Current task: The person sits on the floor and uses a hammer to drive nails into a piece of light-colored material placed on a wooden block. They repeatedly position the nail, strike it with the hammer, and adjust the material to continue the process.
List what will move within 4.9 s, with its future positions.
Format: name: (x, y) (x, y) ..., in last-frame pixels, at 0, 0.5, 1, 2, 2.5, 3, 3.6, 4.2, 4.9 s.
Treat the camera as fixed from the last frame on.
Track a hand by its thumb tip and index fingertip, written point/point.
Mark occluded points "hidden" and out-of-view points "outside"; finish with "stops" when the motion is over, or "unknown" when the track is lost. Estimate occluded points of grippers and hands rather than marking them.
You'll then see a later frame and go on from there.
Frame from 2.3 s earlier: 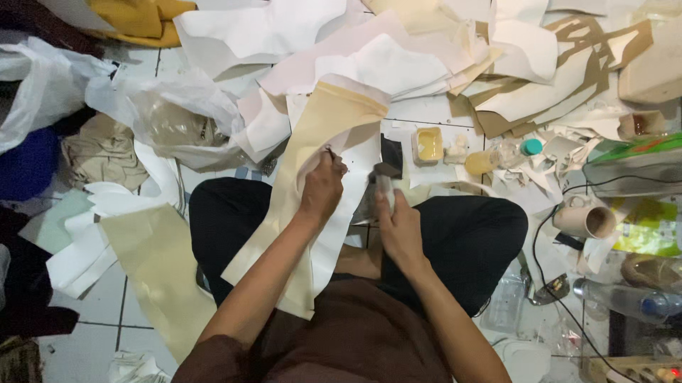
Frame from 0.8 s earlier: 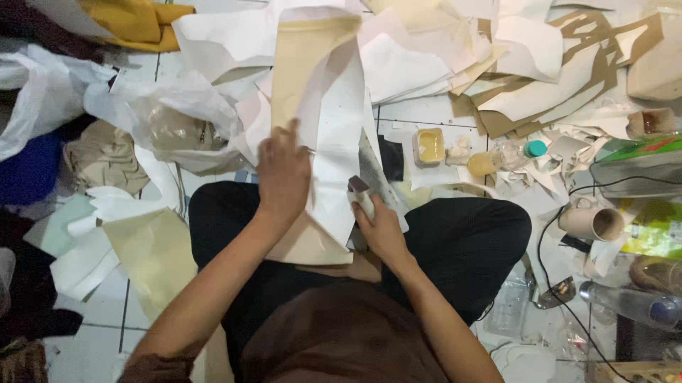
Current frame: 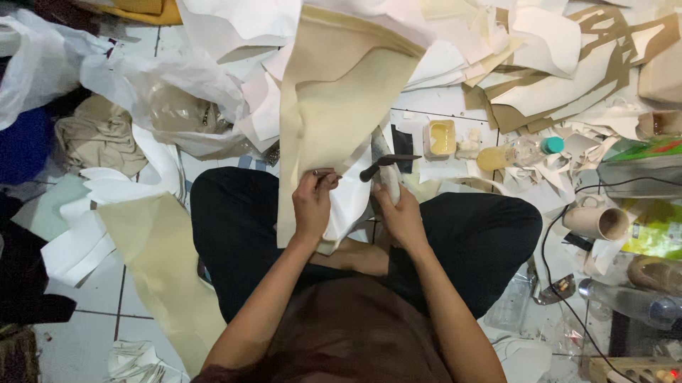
hammer with pale handle: (388, 177) (376, 171) (385, 141) (387, 199) (388, 195) (387, 198) (408, 236) (380, 198) (391, 189)
long metal nail: (326, 176) (329, 171) (307, 160) (329, 178) (333, 178) (336, 181) (347, 182) (327, 187) (333, 185)
left hand: (328, 175)/(332, 176) (333, 166)/(333, 171) (305, 155)/(311, 154) (335, 177)/(341, 175) (337, 179)/(339, 179) (339, 183)/(341, 182) (350, 185)/(349, 183) (333, 188)/(332, 189) (334, 186)/(339, 186)
right hand: (376, 188)/(379, 196) (358, 182)/(371, 193) (368, 157)/(374, 176) (369, 213)/(382, 223) (374, 211)/(382, 219) (375, 208)/(384, 212) (377, 224)/(385, 214) (369, 206)/(382, 218) (382, 197)/(385, 212)

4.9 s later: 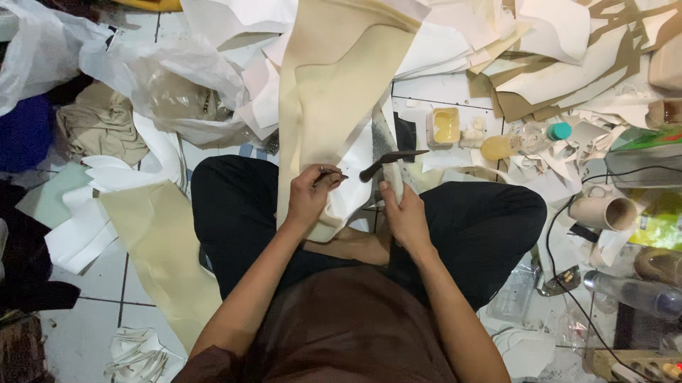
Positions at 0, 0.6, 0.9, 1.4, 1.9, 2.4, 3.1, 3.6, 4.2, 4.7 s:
hammer with pale handle: (392, 174) (393, 177) (393, 176) (392, 182) (434, 201) (461, 271) (446, 304) (437, 296) (440, 280) (470, 288)
long metal nail: (334, 172) (335, 177) (336, 177) (349, 181) (340, 172) (303, 129) (57, 206) hidden hidden hidden
cream sheet with white lining: (334, 112) (334, 116) (333, 116) (333, 114) (331, 113) (331, 134) (111, 192) (157, 235) stops
cream sheet with white lining: (239, 16) (239, 16) (239, 16) (239, 16) (239, 16) (239, 16) (239, 16) (239, 16) (239, 16) outside
left hand: (335, 173)/(339, 173) (337, 177)/(340, 179) (338, 177)/(341, 179) (348, 184)/(352, 182) (345, 177)/(343, 180) (303, 140)/(308, 140) (69, 219)/(70, 219) (162, 230)/(157, 226) (243, 40)/(240, 21) outside
right hand: (383, 184)/(387, 200) (384, 181)/(387, 199) (384, 182)/(387, 198) (382, 205)/(386, 193) (419, 207)/(424, 210) (453, 280)/(468, 282) (440, 316)/(460, 312) (411, 187)/(436, 170) (442, 281)/(441, 281) (436, 243)/(439, 231)

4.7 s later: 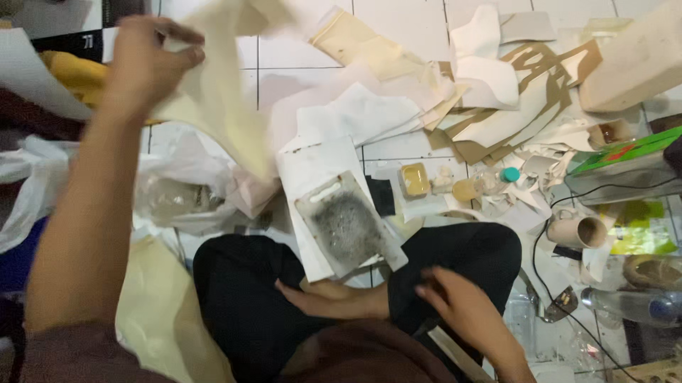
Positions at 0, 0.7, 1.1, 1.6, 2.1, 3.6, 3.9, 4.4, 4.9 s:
long metal nail: hidden hidden (308, 256) hidden hidden (321, 229) (340, 211) (326, 217) (330, 218)
cream sheet with white lining: (218, 80) (330, 266) (328, 255) (331, 266) (330, 284) (324, 271) stops
left hand: (204, 52)/(202, 39) (313, 262)/(289, 250) (343, 222)/(336, 224) (280, 222)/(278, 233) (323, 242)/(316, 238) (305, 201)/(320, 195) (334, 204)/(340, 206) (328, 213)/(330, 215) (336, 217)/(337, 219)
right hand: (418, 293)/(420, 280) (352, 270)/(363, 229) (357, 269)/(359, 258) (361, 233)/(364, 220) (334, 246)/(341, 205) (324, 240)/(329, 202) (326, 235)/(343, 203) (323, 250)/(346, 198) (327, 247)/(346, 197)

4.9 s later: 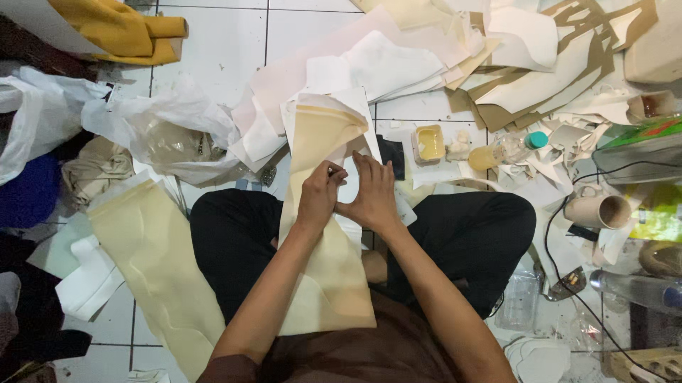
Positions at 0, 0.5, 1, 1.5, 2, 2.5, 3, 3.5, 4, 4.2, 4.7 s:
hammer with pale handle: (459, 286) (459, 286) (437, 303) (403, 202) (380, 194) (383, 193) (363, 183) (360, 188) (371, 187) stops
stained small cutting board: (403, 209) (403, 209) (403, 209) (372, 206) hidden hidden hidden hidden (396, 197) stops
left hand: (342, 173)/(342, 175) (344, 172)/(344, 175) (347, 178)/(346, 174) (343, 171)/(340, 174) (336, 170)/(338, 174) (342, 173)/(341, 176) (344, 175)/(345, 181) (344, 175)/(346, 178) (327, 171)/(334, 172) (331, 180)/(339, 180) (341, 183)/(343, 184)
right hand: (330, 205)/(354, 152) (348, 205)/(373, 161) (438, 321)/(448, 320) (405, 213)/(401, 204) (382, 202)/(380, 196) (385, 199)/(384, 195) (360, 193)/(357, 175) (355, 198)/(357, 185) (365, 195)/(371, 197) (377, 192)/(374, 211) (376, 193)/(377, 204)

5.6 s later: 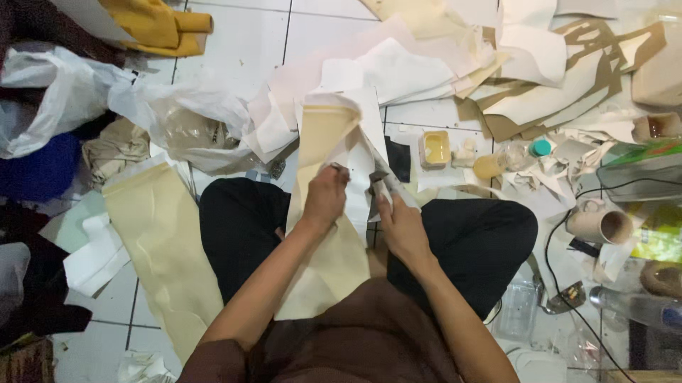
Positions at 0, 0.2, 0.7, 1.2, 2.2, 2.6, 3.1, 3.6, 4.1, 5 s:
long metal nail: (339, 168) (327, 175) (321, 181) (345, 177) (340, 174) (333, 178) (328, 178) (327, 173) (365, 220) (364, 218)
cream sheet with white lining: (329, 213) (331, 210) (329, 211) (332, 205) (331, 207) (332, 208) (331, 211) (333, 208) (330, 196) (330, 196)
left hand: (345, 172)/(347, 178) (332, 177)/(328, 182) (326, 179)/(325, 188) (358, 181)/(358, 175) (340, 168)/(352, 169) (330, 173)/(341, 173) (325, 173)/(331, 175) (320, 172)/(328, 170) (360, 224)/(368, 211) (358, 227)/(365, 212)
right hand: (379, 197)/(384, 207) (379, 197)/(381, 213) (378, 195)/(386, 199) (379, 188)/(385, 202) (377, 191)/(386, 195) (375, 190)/(392, 190) (378, 191)/(383, 203) stops

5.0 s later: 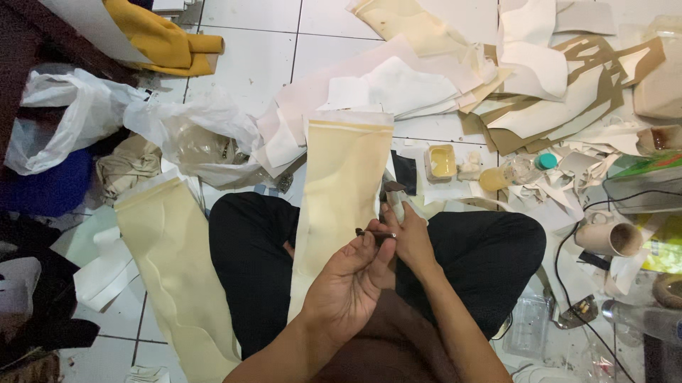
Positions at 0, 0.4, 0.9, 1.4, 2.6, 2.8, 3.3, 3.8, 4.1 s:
long metal nail: (375, 233) (367, 230) (360, 230) (354, 235) (358, 182) (373, 194) (338, 186) (306, 178) hidden
cream sheet with white lining: (339, 211) (339, 211) (339, 211) (339, 211) (339, 211) (339, 211) (309, 214) (303, 223) (303, 225)
left hand: (370, 242)/(376, 226) (365, 238)/(368, 221) (357, 231)/(359, 224) (352, 236)/(359, 235) (358, 181)/(361, 178) (379, 203)/(388, 207) (351, 200)/(358, 203) (309, 182)/(317, 184) (333, 182)/(298, 178)
right hand: (386, 207)/(389, 219) (386, 206)/(388, 220) (384, 206)/(390, 222) (384, 207)/(392, 223) (387, 203)/(391, 214) (386, 198)/(391, 206) (393, 198)/(397, 205) (379, 218)/(385, 212) (385, 211)/(393, 210)

